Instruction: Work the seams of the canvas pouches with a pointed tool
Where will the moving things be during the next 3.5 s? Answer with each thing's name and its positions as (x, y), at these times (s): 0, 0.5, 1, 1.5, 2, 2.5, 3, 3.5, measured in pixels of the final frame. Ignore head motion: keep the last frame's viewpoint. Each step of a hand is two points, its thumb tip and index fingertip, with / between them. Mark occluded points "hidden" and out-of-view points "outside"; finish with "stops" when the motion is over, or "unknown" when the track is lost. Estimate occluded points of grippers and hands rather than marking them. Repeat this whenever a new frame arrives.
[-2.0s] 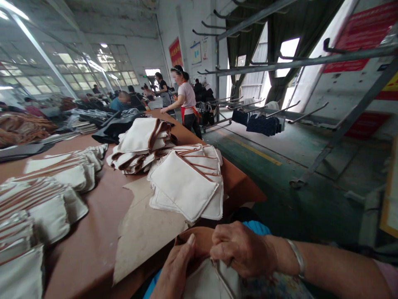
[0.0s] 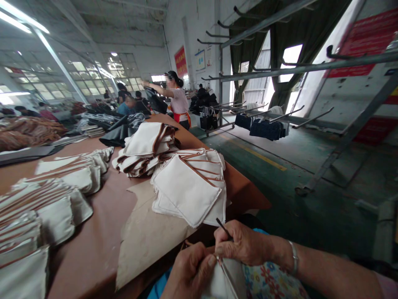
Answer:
cream canvas pouch with brown trim: (223, 277) (237, 268) (223, 259) (222, 273) (221, 276) (223, 277) (223, 279) (216, 277)
dark pointed tool with red grip: (225, 229) (238, 209) (236, 203) (227, 229) (224, 251) (222, 228) (221, 228) (230, 255)
left hand: (217, 257)/(206, 275) (214, 253)/(209, 264) (191, 269)/(190, 274) (217, 262)/(213, 265) (217, 256)/(214, 266) (219, 258)/(216, 268) (210, 255)/(213, 267) unknown
right hand: (215, 259)/(222, 263) (232, 228)/(231, 225) (227, 227)/(230, 226) (223, 260)/(212, 245) (223, 259)/(220, 260) (223, 252)/(220, 253) (220, 259)/(218, 253) (228, 258)/(225, 265)

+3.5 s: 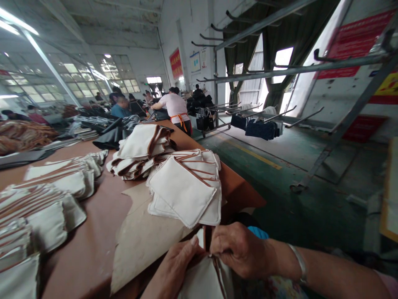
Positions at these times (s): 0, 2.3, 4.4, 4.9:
cream canvas pouch with brown trim: (208, 274) (125, 179) (184, 197) (184, 197)
cream canvas pouch with brown trim: (18, 281) (18, 281) (194, 254) (201, 259)
dark pointed tool with red grip: (223, 252) hidden (201, 216) (202, 213)
right hand: (221, 254)/(218, 261) (142, 145)/(146, 150) (183, 257)/(184, 246) (188, 236)/(193, 239)

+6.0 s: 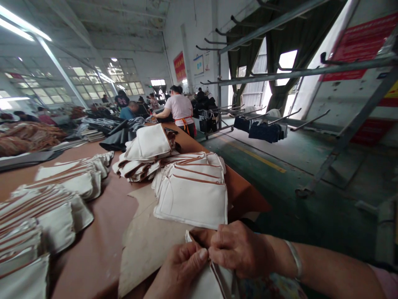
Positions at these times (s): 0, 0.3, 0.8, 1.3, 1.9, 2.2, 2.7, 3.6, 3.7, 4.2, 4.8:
cream canvas pouch with brown trim: (210, 278) (216, 274) (221, 276) (223, 276) (223, 273) (229, 264) (228, 276) (225, 277) stops
dark pointed tool with red grip: (217, 218) (219, 217) (220, 230) (225, 226) (204, 227) (226, 207) (222, 227) (228, 234) (227, 231) (223, 226) (223, 226)
left hand: (209, 251)/(205, 270) (210, 253)/(204, 273) (211, 255)/(203, 273) (213, 254)/(202, 271) (220, 254)/(210, 263) (190, 272)/(183, 272) (221, 272)/(216, 266) (220, 263)/(212, 274) (220, 264)/(213, 272) (219, 260)/(213, 265) (223, 255)/(214, 265)
right hand: (221, 265)/(215, 269) (213, 231)/(213, 246) (214, 260)/(222, 260) (215, 256)/(227, 257) (209, 265)/(213, 249) (231, 237)/(230, 232) (219, 277)/(218, 262) (219, 262)/(221, 258) (219, 257)/(222, 257) (217, 263)/(220, 252) (218, 252)/(218, 252)

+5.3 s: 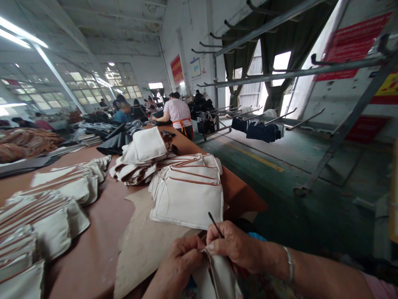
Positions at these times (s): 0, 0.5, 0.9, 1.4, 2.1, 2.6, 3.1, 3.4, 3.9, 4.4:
cream canvas pouch with brown trim: (215, 277) (217, 277) (220, 279) (215, 278) (226, 278) (227, 279) (220, 277) (217, 277) (213, 276) (209, 276)
dark pointed tool with red grip: (216, 226) (218, 227) (214, 230) (233, 272) (222, 227) (220, 223) (226, 214) (250, 280) (238, 282) (237, 231)
left hand: (205, 259)/(206, 264) (208, 253)/(205, 266) (205, 257)/(210, 268) (207, 242)/(208, 268) (213, 258)/(215, 270) (215, 261)/(211, 272) (213, 257)/(216, 266) (216, 257)/(218, 258) unknown
right hand: (209, 252)/(211, 254) (209, 251)/(210, 250) (217, 256)/(212, 256) (223, 261)/(216, 265) (217, 246)/(224, 254) (214, 239)/(220, 260) (229, 215)/(222, 233) (228, 264)/outside (220, 260)/outside (227, 248)/(237, 257)

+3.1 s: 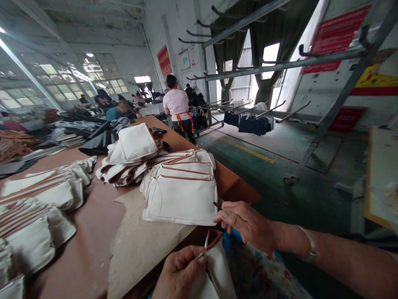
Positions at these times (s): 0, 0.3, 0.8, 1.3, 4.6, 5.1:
cream canvas pouch with brown trim: (215, 272) (212, 273) (208, 273) (203, 273) hidden hidden
dark pointed tool with red grip: (219, 209) (244, 273) (232, 275) (230, 225) hidden hidden
right hand: (221, 211)/(216, 229) (222, 259)/outside (215, 255)/(224, 296) (221, 244)/(231, 250) unknown

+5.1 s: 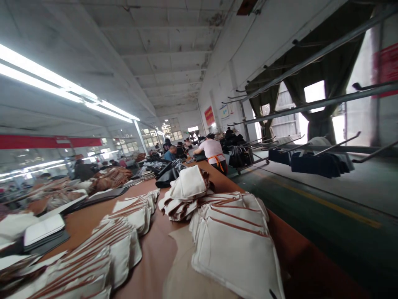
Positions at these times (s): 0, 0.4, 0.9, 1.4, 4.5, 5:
dark pointed tool with red grip: hidden hidden outside outside (250, 287) (260, 295)

